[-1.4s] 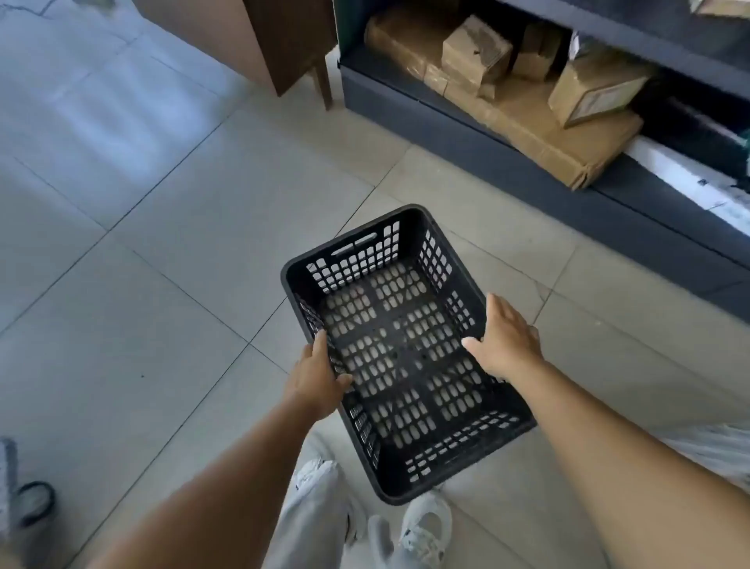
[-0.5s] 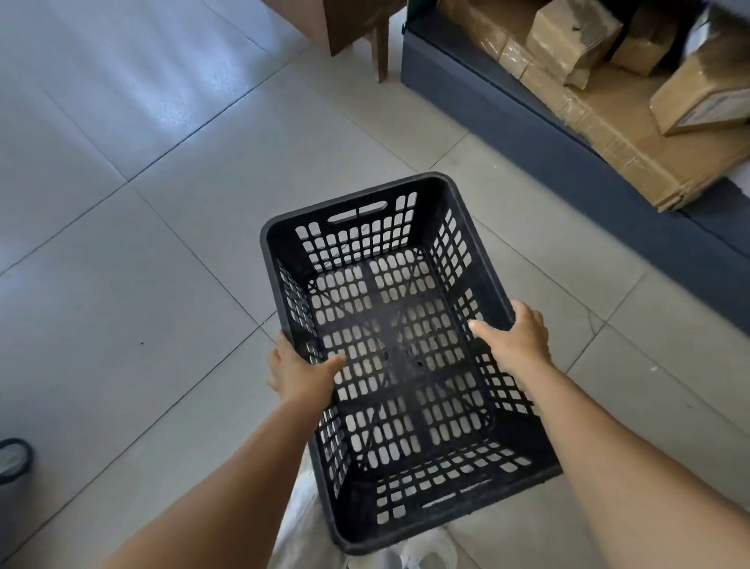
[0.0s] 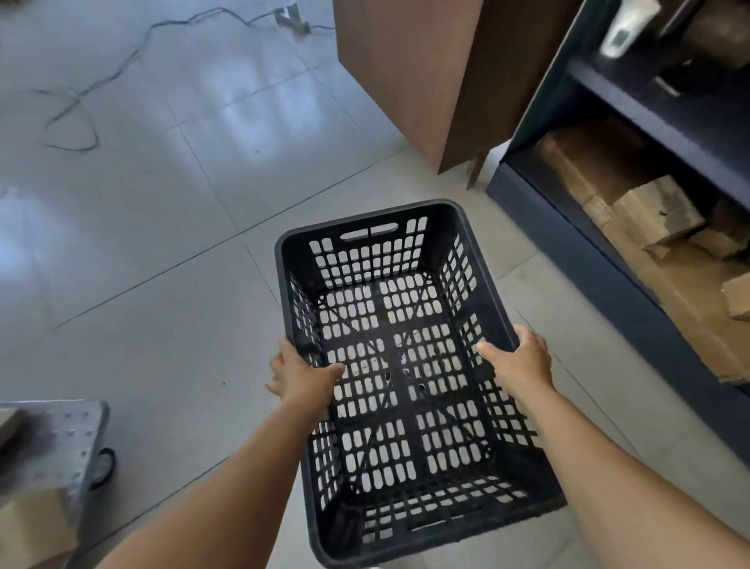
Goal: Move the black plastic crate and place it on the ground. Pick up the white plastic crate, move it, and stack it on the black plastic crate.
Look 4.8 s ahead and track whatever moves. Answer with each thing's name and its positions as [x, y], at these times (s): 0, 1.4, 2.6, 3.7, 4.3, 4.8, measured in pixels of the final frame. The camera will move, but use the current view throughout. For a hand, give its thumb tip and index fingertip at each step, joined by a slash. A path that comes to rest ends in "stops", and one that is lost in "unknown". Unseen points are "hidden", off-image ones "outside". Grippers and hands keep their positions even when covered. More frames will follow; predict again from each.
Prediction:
black plastic crate: [404, 378] [322, 247] [307, 228] stops
left hand: [336, 360]/[285, 331] [270, 214]/[230, 207] [749, 370]/[710, 248] unknown
right hand: [478, 341]/[512, 324] [339, 185]/[364, 170] outside unknown

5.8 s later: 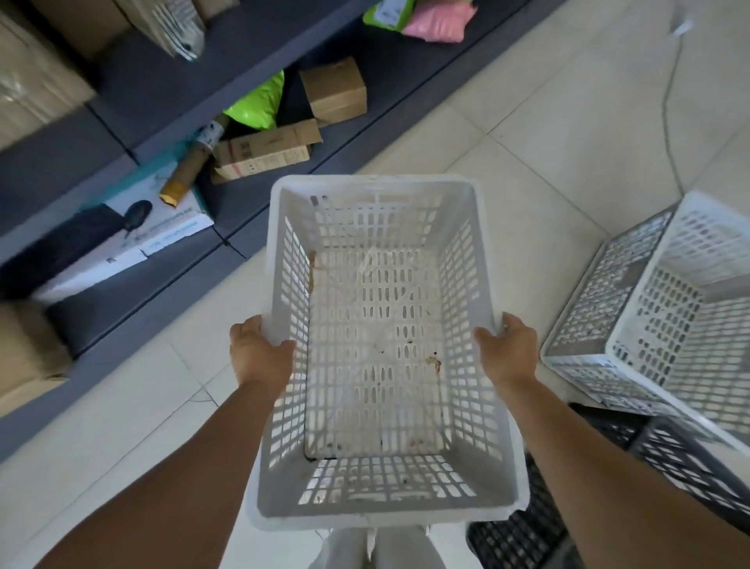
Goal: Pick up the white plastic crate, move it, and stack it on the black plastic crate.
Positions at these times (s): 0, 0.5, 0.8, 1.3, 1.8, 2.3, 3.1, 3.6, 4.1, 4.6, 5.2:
white plastic crate: [380, 350] [298, 373] [205, 447] outside hidden hidden hidden outside outside outside hidden
left hand: [286, 342]/[264, 322] [111, 403]/[80, 397] outside unknown
right hand: [478, 329]/[491, 323] [414, 295]/[432, 293] [264, 322]/[314, 261] outside unknown

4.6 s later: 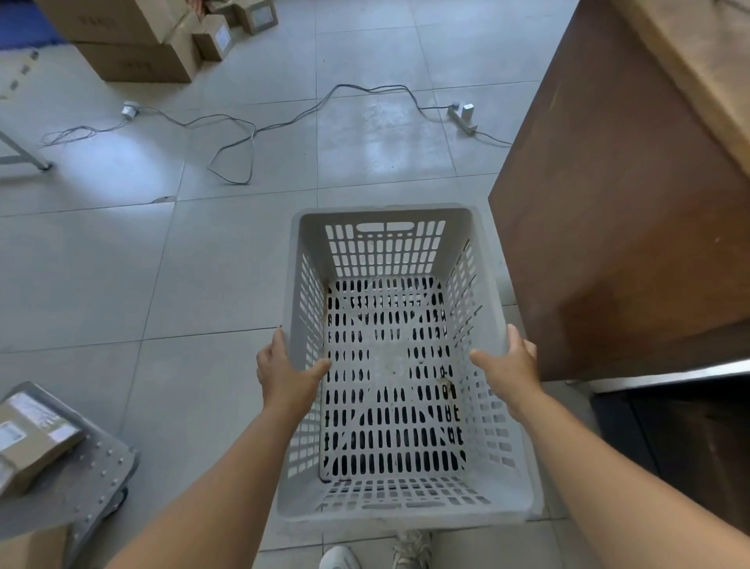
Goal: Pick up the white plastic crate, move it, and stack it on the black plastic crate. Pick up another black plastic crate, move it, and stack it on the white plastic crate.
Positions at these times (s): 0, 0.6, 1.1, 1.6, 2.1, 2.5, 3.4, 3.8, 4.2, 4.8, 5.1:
white plastic crate: [395, 370] [389, 387] [394, 378] stops
left hand: [328, 358]/[279, 327] [345, 559]/[335, 479] [337, 532]/[339, 508] outside/[365, 526] outside unknown
right hand: [474, 349]/[508, 322] [428, 551]/[443, 474] [451, 530]/[442, 506] outside/[483, 515] outside unknown

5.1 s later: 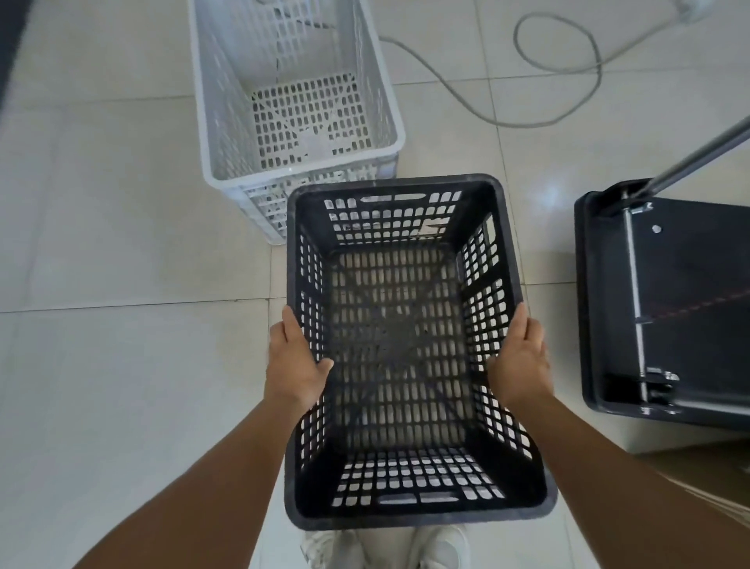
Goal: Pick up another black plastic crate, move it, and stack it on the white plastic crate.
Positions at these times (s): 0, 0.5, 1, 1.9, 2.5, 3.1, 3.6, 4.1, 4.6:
black plastic crate: [402, 348] [371, 349] [146, 440] hidden hidden hidden hidden hidden hidden
left hand: [330, 358]/[284, 304] [286, 351]/[227, 309] outside unknown
right hand: [496, 366]/[530, 302] [472, 339]/[513, 288] [346, 311]/[444, 176] unknown

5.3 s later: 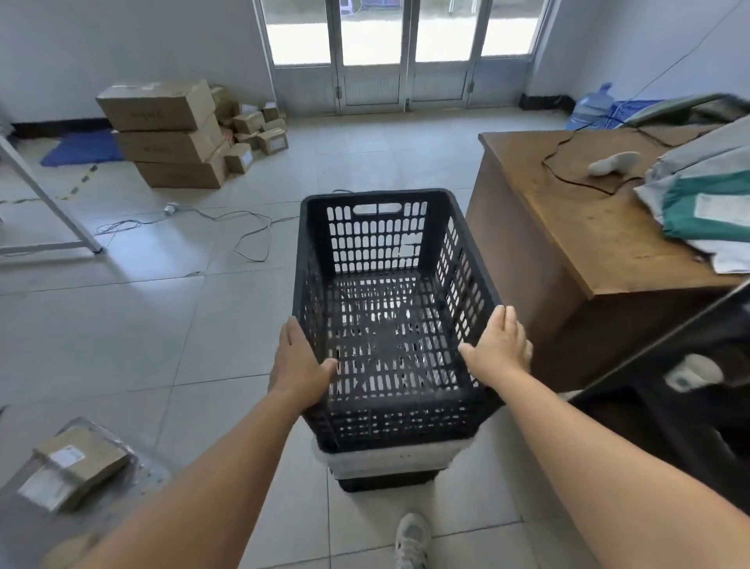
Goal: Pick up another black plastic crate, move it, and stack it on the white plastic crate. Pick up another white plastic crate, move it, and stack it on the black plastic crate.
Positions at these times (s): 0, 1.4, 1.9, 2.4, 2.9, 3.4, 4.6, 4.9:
black plastic crate: [389, 323] [394, 331] [391, 331] [386, 333] [385, 337] [385, 337] hidden hidden
left hand: [336, 360]/[297, 322] [348, 423]/[324, 430] [333, 430]/[319, 430] [349, 428]/[303, 385] [427, 529]/[399, 426] outside unknown
right hand: [462, 342]/[506, 304] [456, 410]/[467, 411] [460, 415]/[469, 405] [462, 415]/[489, 381] outside/[598, 525] unknown

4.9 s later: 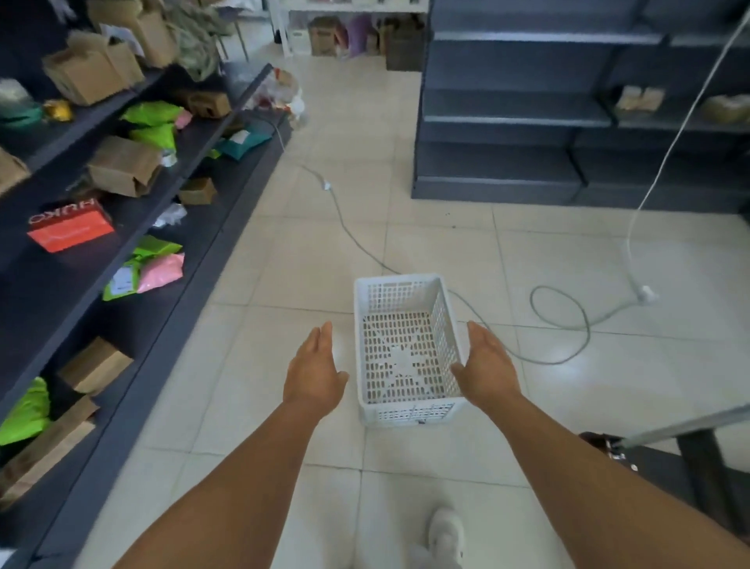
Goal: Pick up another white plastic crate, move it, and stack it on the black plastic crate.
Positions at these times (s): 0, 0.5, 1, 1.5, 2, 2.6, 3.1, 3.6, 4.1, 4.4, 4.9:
white plastic crate: [404, 350] [404, 350] [404, 350] [410, 352] [401, 359] [373, 330] [312, 357] [170, 559] outside hidden hidden
left hand: [344, 366]/[321, 317] [385, 316]/[362, 284] [382, 336]/[364, 315] [377, 346]/[358, 323] [364, 345]/[346, 325] [312, 324]/[292, 307] [232, 399]/[193, 388] outside unknown
right hand: [454, 363]/[467, 326] [471, 310]/[487, 284] [453, 334]/[465, 315] [452, 345]/[463, 324] [448, 338]/[454, 322] [432, 279]/[428, 264] [355, 263]/[345, 252] [182, 397]/[158, 396] outside unknown

